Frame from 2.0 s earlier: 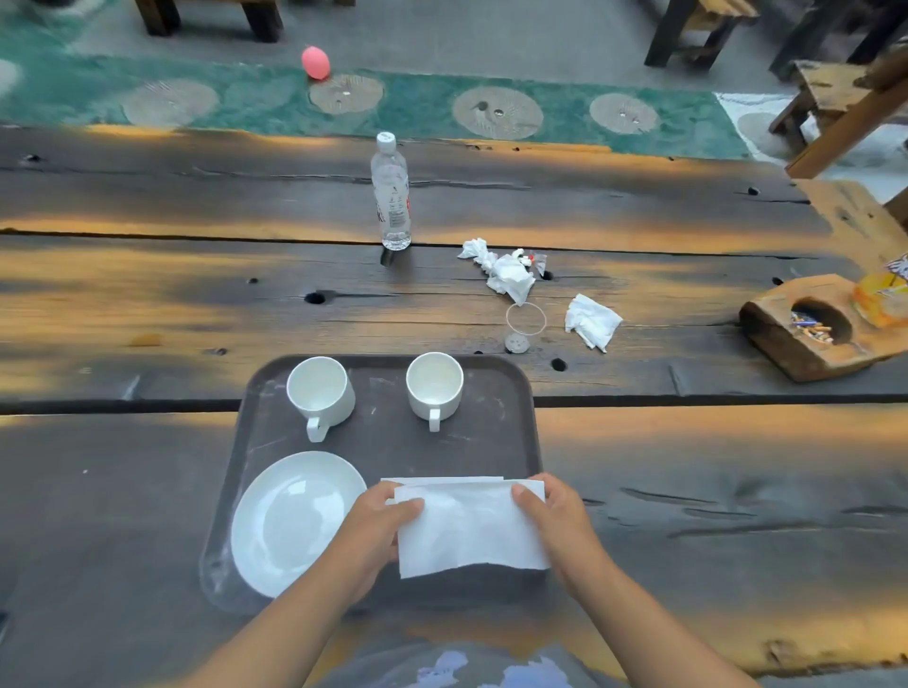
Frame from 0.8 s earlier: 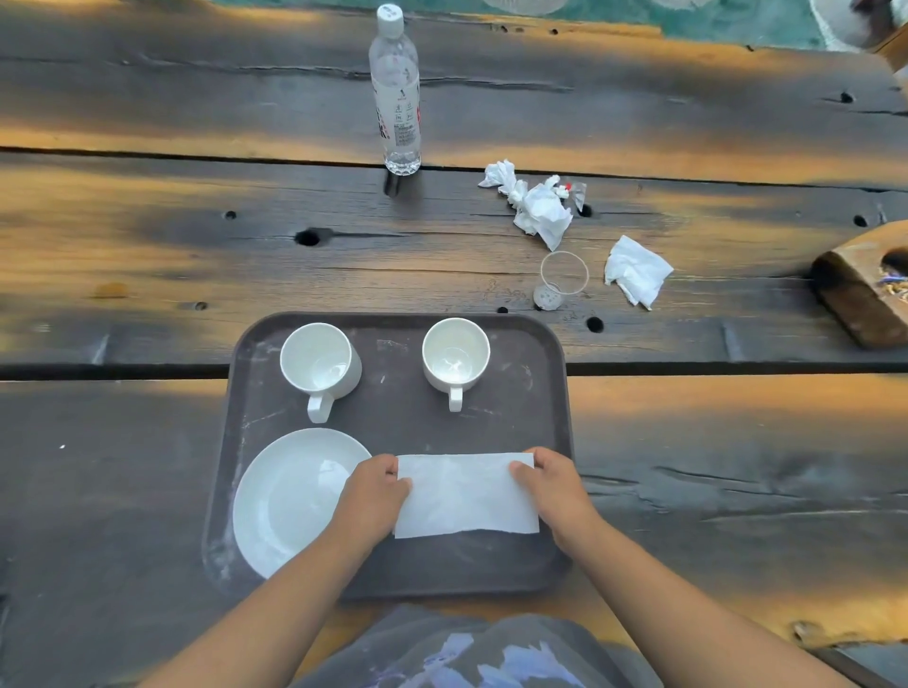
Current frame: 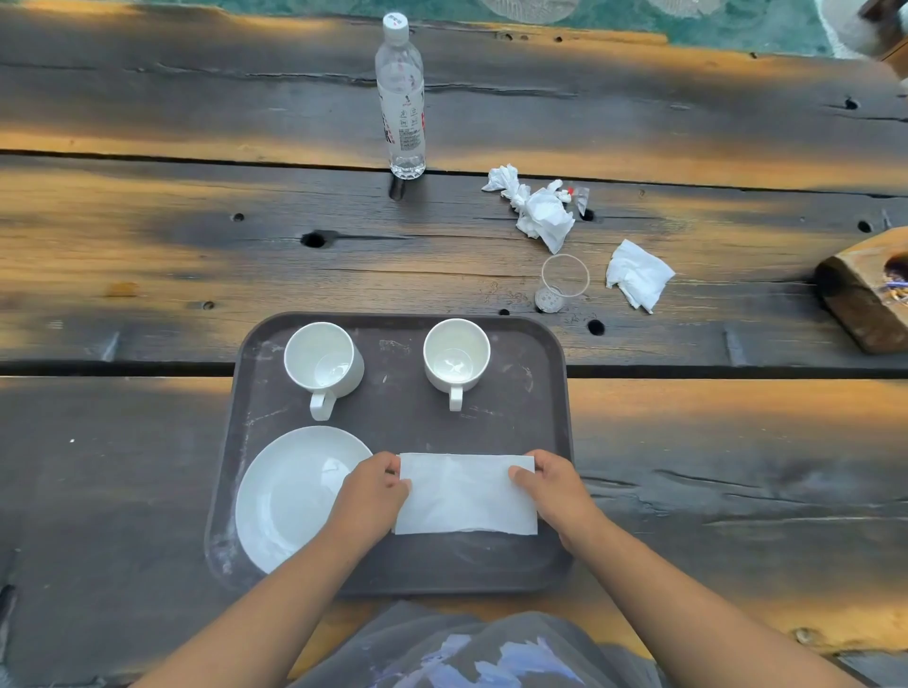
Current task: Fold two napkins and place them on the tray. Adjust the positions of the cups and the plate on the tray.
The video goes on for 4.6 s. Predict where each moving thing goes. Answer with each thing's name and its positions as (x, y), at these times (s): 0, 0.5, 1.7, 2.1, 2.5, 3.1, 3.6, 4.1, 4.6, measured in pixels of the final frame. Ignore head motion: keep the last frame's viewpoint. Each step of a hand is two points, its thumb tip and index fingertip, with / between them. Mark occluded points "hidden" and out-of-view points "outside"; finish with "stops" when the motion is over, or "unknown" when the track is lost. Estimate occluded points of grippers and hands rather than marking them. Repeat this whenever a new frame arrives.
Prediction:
left hand: (397, 483)/(393, 487) (378, 500)/(393, 488) (442, 517)/(436, 475) (425, 501)/(429, 467) (355, 472)/(361, 457) (310, 431)/(294, 385) (328, 411)/(297, 331) (329, 410)/(305, 337) (326, 406)/(297, 333)
right hand: (513, 466)/(511, 470) (521, 478)/(526, 479) (503, 524)/(500, 473) (494, 513)/(491, 470) (414, 474)/(419, 447) (339, 407)/(362, 371) (310, 392)/(333, 332) (310, 392)/(327, 334) (306, 387)/(325, 330)

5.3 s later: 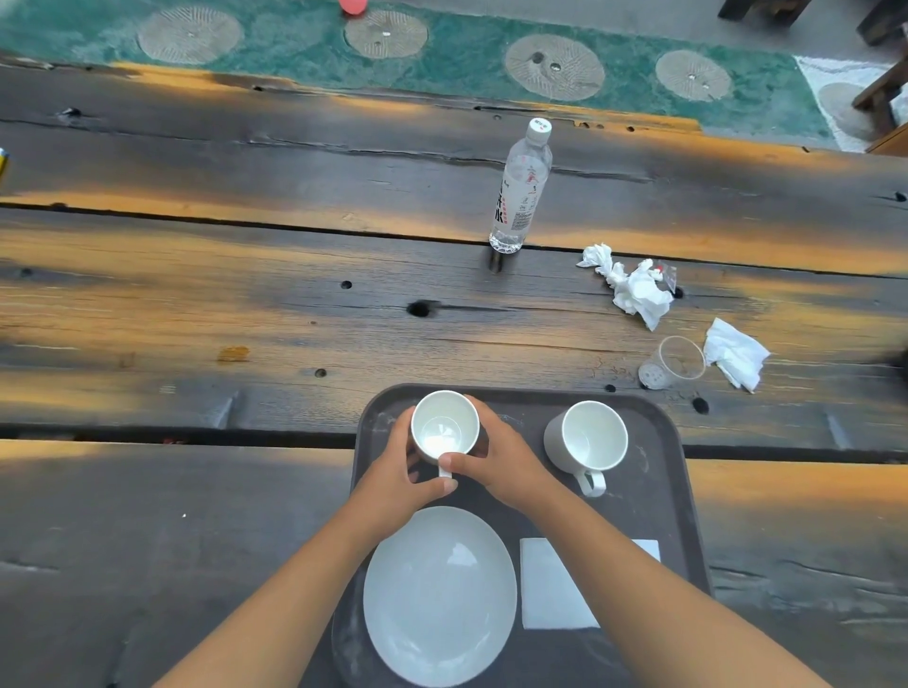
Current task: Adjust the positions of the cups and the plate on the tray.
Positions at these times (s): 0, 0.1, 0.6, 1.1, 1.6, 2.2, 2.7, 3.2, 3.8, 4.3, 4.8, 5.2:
white cup: (586, 440) (586, 440) (586, 440) (586, 440) (586, 440) (586, 440) (588, 439) (590, 437) (608, 436) stops
left hand: (458, 481)/(427, 406) (457, 482)/(428, 408) (461, 482)/(430, 409) (435, 537)/(415, 484) (530, 557)/(506, 518) (596, 524)/(561, 473) (608, 504)/(576, 448) (612, 495)/(576, 414) (631, 494)/(596, 415) (628, 493)/(595, 416) (613, 505)/(562, 416) (584, 508)/(548, 441)
right hand: (436, 460)/(450, 401) (436, 461)/(449, 403) (438, 460)/(454, 401) (478, 519)/(496, 461) (580, 550)/(575, 509) (637, 517)/(631, 476) (605, 473)/(609, 433) (587, 466)/(593, 417) (607, 464)/(608, 416) (606, 465)/(607, 415) (613, 467)/(614, 418) (633, 504)/(637, 461)

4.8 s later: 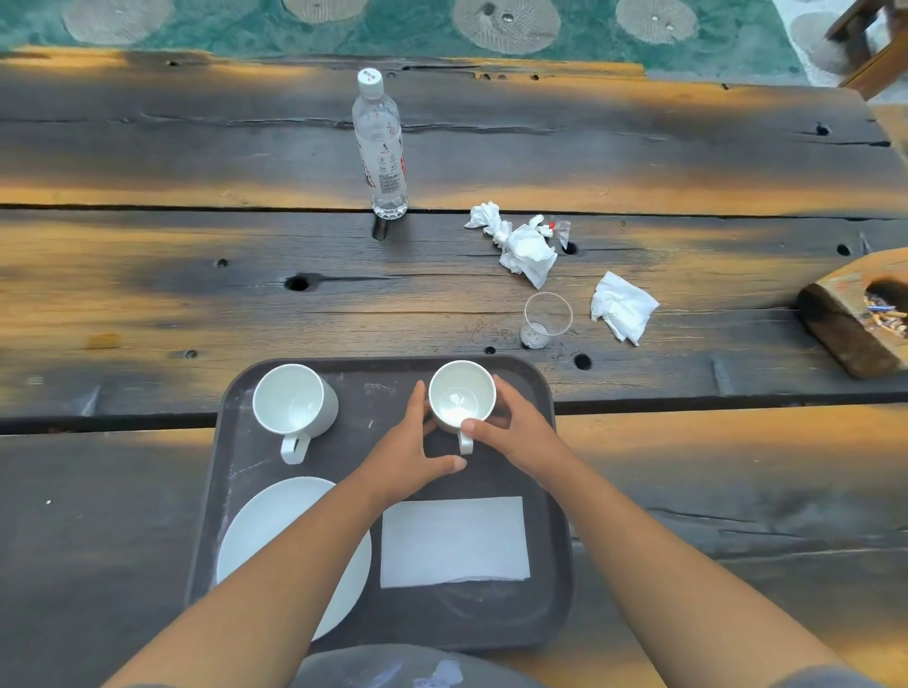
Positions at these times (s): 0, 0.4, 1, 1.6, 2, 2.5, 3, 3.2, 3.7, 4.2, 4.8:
left hand: (466, 464)/(426, 380) (438, 469)/(412, 406) (432, 507)/(417, 460) (319, 542)/(309, 490) (251, 546)/(238, 518) (232, 554)/(221, 555) (230, 546)/(217, 555) (229, 544)/(216, 556) (228, 544)/(213, 556) (307, 547)/(290, 569) (421, 559)/(413, 535)
right hand: (460, 427)/(476, 379) (482, 462)/(501, 420) (491, 493)/(506, 445) (383, 539)/(397, 487) (352, 544)/(371, 528) (373, 557)/(372, 574) (369, 550)/(370, 572) (368, 546)/(368, 568) (372, 545)/(374, 570) (409, 549)/(419, 567) (486, 563)/(481, 525)

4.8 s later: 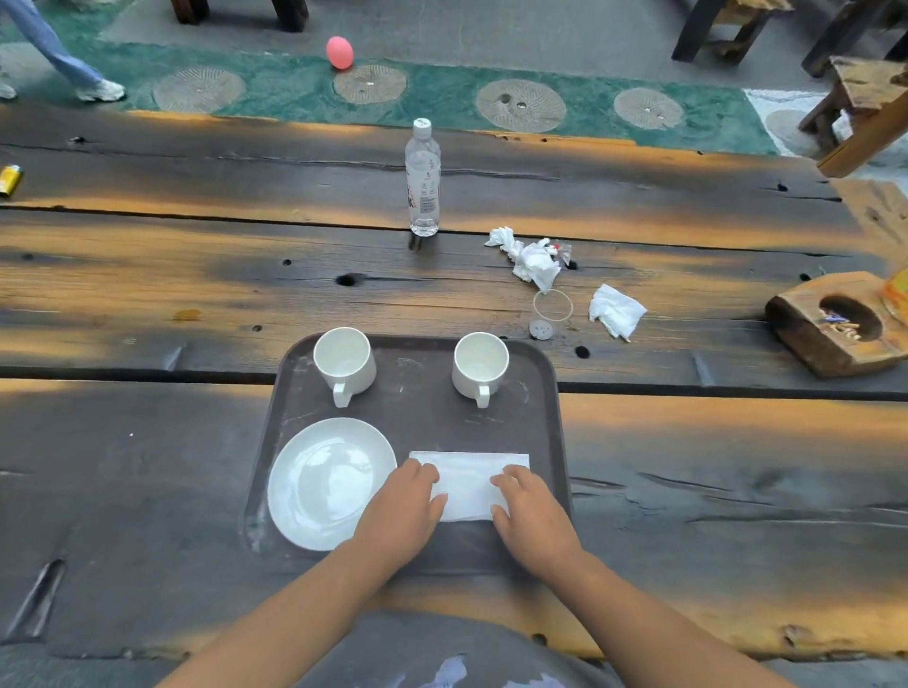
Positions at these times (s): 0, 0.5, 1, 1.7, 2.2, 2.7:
left hand: (443, 487)/(436, 473) (464, 534)/(445, 479) (468, 540)/(448, 482) (468, 518)/(460, 471) (464, 526)/(461, 476) (469, 518)/(461, 479)
right hand: (498, 500)/(494, 474) (485, 526)/(487, 479) (494, 528)/(491, 478) (514, 517)/(503, 469) stops

